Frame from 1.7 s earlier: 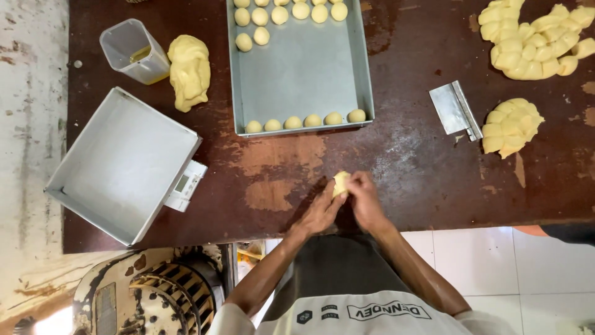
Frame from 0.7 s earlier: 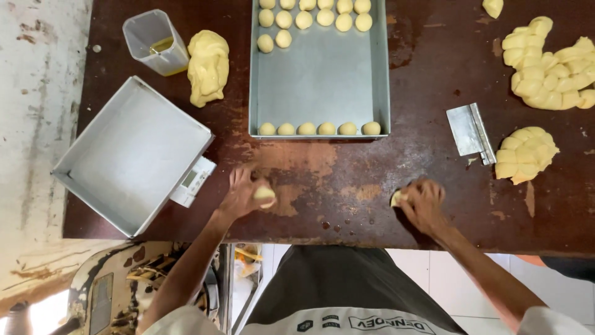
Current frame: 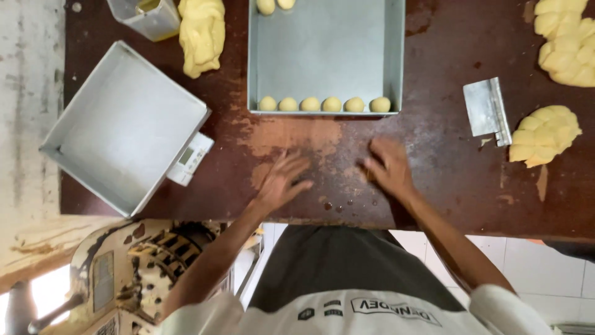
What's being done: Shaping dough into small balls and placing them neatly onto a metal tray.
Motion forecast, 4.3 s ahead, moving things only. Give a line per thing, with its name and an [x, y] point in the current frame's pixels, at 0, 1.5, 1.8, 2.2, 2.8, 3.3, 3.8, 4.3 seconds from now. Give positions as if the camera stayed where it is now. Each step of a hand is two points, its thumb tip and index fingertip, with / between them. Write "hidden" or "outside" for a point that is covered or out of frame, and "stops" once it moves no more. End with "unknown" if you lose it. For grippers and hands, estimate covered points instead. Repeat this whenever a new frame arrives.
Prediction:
small yellow dough ball: hidden [269, 169] [273, 152] [280, 119] [365, 87] stops
small yellow dough ball: hidden [427, 155] [403, 160] [416, 108] [386, 89] stops
round clump of segmented dough: [544, 135] [544, 135] [544, 135] [544, 135] [544, 135] [544, 135] [555, 137] [557, 143]
left hand: [310, 184]/[308, 166] [282, 166]/[277, 160] [309, 185]/[308, 170] [291, 126]/[284, 110] [367, 95]/[371, 79] [391, 95]/[398, 81] [362, 135]/[362, 117] [298, 164]/[295, 152]
right hand: [369, 159]/[377, 142] [407, 145]/[410, 144] [387, 165]/[391, 154] [410, 119]/[420, 95] [420, 98]/[419, 80] [572, 148]/outside [563, 142]/[572, 142] [589, 165]/[593, 160]

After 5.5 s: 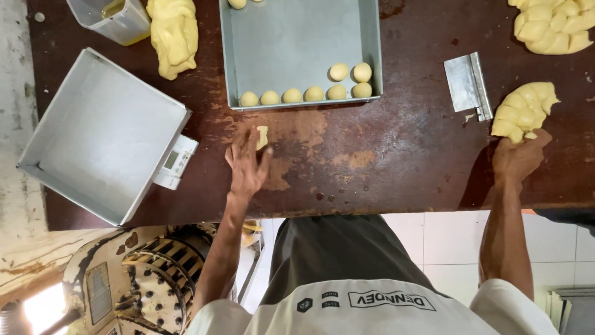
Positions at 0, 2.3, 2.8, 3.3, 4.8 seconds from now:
small yellow dough ball: [261, 138] hidden [279, 153] hidden hidden
left hand: [268, 147]/[262, 132] [302, 144]/[299, 140] [312, 152]/[315, 142] [303, 171]/[306, 150] [299, 186]/[299, 173]
right hand: [506, 138]/[534, 130] [320, 143]/[330, 125] [328, 141]/[332, 129] [330, 149]/[333, 139] [330, 163]/[332, 156]

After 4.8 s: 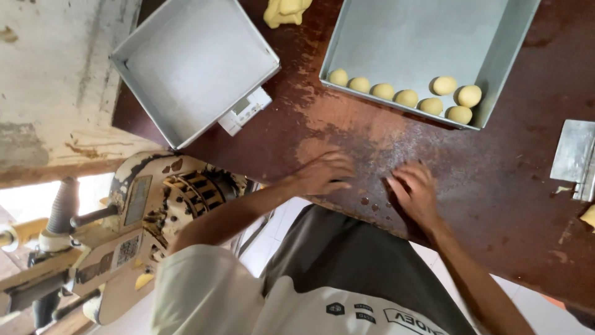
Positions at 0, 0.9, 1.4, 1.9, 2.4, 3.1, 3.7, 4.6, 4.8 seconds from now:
small yellow dough ball: hidden hidden [360, 104] [395, 64] [397, 71] stops
small yellow dough ball: hidden hidden [446, 106] [412, 72] [418, 76] stops
small yellow dough ball: hidden hidden hidden hidden hidden hidden [458, 210] [390, 185] [376, 188]
small yellow dough ball: hidden hidden hidden hidden hidden hidden [461, 224] [405, 185] [412, 198]
round clump of segmented dough: [589, 217] [589, 217] [589, 217] [589, 217] outside outside outside hidden hidden
left hand: [350, 189]/[354, 177] [376, 184]/[377, 169] [361, 116]/[365, 94] [393, 74]/[405, 54] [410, 92]/[411, 66] [386, 165]/[388, 148] [472, 217]/[469, 200] [400, 205]/[412, 161] [373, 194]/[379, 181]
right hand: [387, 180]/[393, 174] [397, 162]/[404, 154] [434, 115]/[449, 93] [406, 82]/[412, 63] outside outside [477, 223]/[483, 226] [409, 199]/[422, 176] [420, 204]/[426, 192]

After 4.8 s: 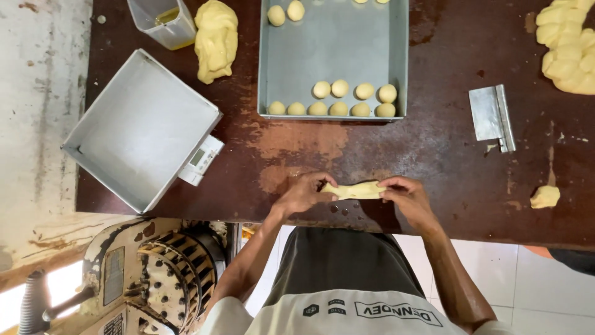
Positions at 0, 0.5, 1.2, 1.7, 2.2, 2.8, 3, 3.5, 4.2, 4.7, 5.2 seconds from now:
small yellow dough ball: [336, 191] [282, 186] hidden hidden hidden [287, 176] [289, 176] [293, 178] [300, 180] [285, 129] [277, 68]
small yellow dough ball: [372, 190] [413, 181] hidden hidden hidden hidden hidden hidden [385, 168] [302, 72] [301, 78]
left hand: [334, 197]/[336, 184] [290, 191]/[287, 178] [329, 173]/[323, 153] [334, 187]/[332, 171] [326, 196]/[326, 185] [299, 175]/[300, 171] [341, 172]/[342, 162] [340, 178]/[339, 170] [305, 186]/[307, 174] [292, 131]/[287, 119] [276, 81]/[281, 57]
right hand: [380, 193]/[382, 181] [404, 185]/[420, 178] [356, 158]/[369, 143] [336, 170]/[348, 156] [339, 172]/[343, 163] [379, 175]/[381, 170] [351, 157]/[358, 149] [347, 159]/[345, 151] [378, 172]/[384, 157] [301, 82]/[298, 50] [330, 75]/[338, 48]

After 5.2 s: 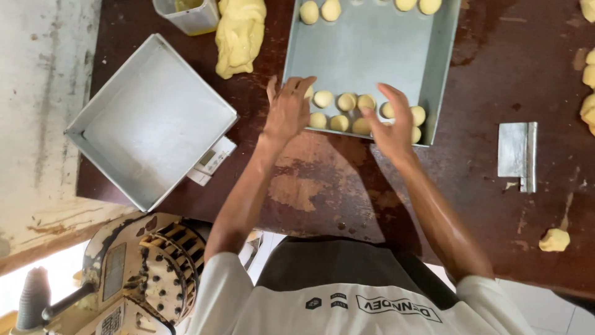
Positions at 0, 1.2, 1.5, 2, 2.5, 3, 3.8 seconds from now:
small yellow dough piece: [554, 240] [365, 180] [303, 169] stops
large mass of segmented dough: [589, 93] [589, 93] [589, 93] outside outside outside outside
left hand: [303, 105]/[312, 81] [373, 194]/[384, 176] [319, 193]/[308, 167] [316, 192]/[291, 161] [314, 197]/[290, 164] [313, 195]/[288, 163] [319, 201]/[292, 165]
right hand: [364, 113]/[378, 87] [431, 198]/[419, 182] [577, 130]/outside outside [566, 73]/[580, 59] [468, 151]/[470, 141] [427, 165]/[427, 163]

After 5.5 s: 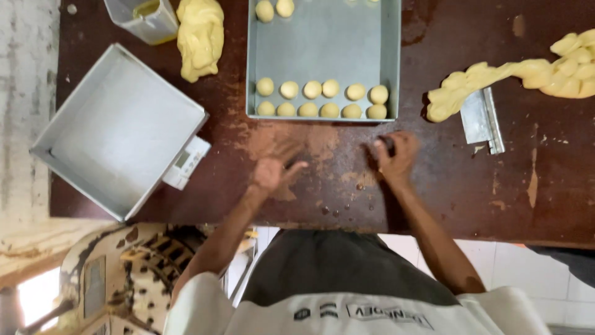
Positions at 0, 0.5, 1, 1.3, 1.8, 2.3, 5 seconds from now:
small yellow dough piece: hidden hidden hidden hidden hidden [395, 154] [380, 84]
left hand: [306, 164]/[301, 149] [285, 162]/[298, 146] [306, 183]/[307, 174] [305, 150]/[305, 136] [315, 163]/[313, 155] [328, 183]/[327, 167] outside
right hand: [378, 146]/[386, 143] [361, 156]/[368, 148] [364, 163]/[369, 154] [382, 138]/[391, 132] [371, 136]/[373, 131] [374, 156]/[377, 147] [430, 131]/[450, 126]

